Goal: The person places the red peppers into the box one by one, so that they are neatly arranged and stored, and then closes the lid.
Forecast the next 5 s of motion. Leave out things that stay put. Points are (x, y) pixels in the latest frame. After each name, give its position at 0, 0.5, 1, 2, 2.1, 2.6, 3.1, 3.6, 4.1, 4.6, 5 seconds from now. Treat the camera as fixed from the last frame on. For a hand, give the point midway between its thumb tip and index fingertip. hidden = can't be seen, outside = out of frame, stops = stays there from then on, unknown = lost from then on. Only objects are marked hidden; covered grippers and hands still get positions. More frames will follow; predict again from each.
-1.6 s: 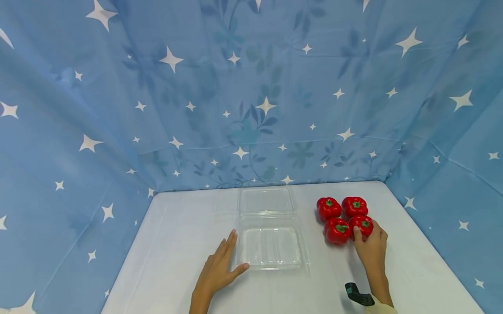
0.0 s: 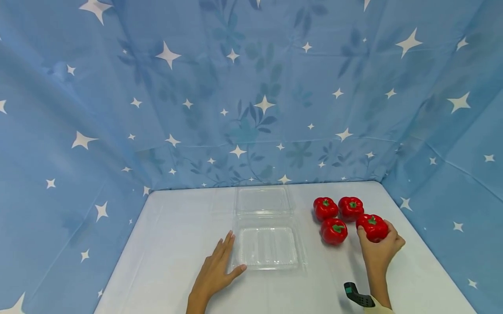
red bell pepper: (372, 228) (369, 222) (351, 213) (290, 220) (287, 221) (273, 228) (263, 233) (255, 232) stops
right hand: (380, 226) (372, 219) (358, 216) (295, 221) (291, 222) (277, 228) (267, 233) (258, 233) (258, 232) stops

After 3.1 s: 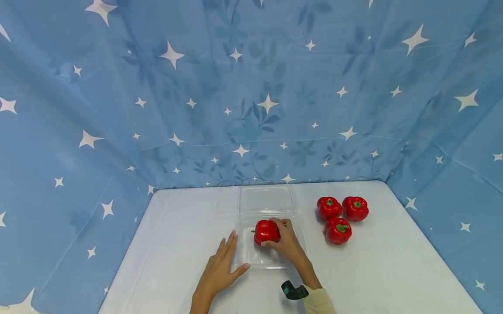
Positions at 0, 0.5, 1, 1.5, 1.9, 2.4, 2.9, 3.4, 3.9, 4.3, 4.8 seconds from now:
red bell pepper: (266, 232) (259, 231) stops
right hand: (270, 233) (262, 232) (262, 231) (262, 228) (263, 228) (263, 228) (264, 229) (272, 228) (287, 218) (307, 212) (339, 216)

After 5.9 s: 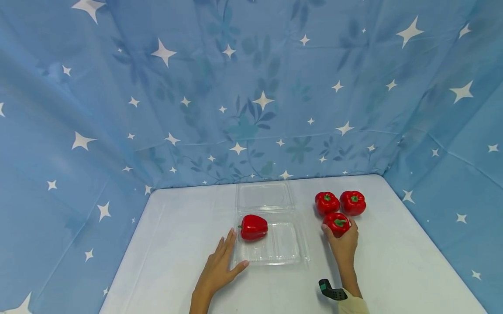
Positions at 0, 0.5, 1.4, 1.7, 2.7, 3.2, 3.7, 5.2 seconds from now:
red bell pepper: (337, 224) (339, 226) (338, 219) (330, 215) (299, 214) (293, 216) (287, 220) (284, 227)
right hand: (342, 224) (347, 227) (347, 217) (338, 212) (303, 214) (296, 216) (289, 220) (286, 227)

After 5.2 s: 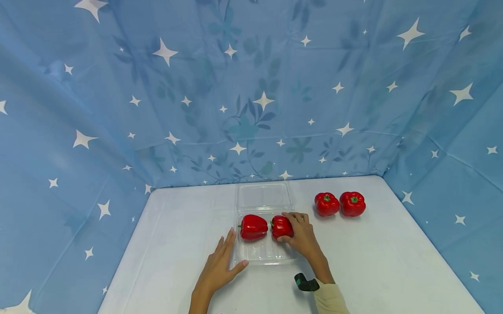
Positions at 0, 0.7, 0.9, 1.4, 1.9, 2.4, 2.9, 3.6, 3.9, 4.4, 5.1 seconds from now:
right hand: (285, 228) (285, 227) (286, 227) (286, 228) (287, 228) (291, 223) (324, 205) (359, 208) (358, 209) (360, 209) (367, 209)

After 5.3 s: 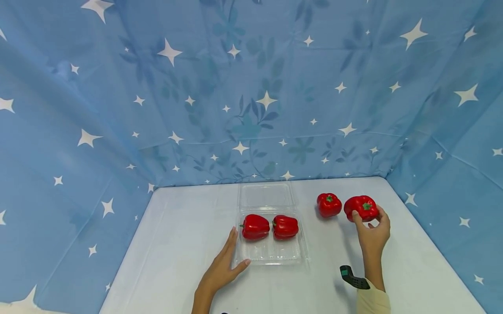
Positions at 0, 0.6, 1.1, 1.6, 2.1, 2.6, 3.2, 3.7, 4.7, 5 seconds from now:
red bell pepper: (361, 208) (359, 212) (350, 208) (332, 205) (308, 209) (283, 222) (267, 240) (259, 245) stops
right hand: (372, 208) (370, 206) (364, 204) (342, 203) (315, 208) (289, 221) (269, 239) (261, 244) stops

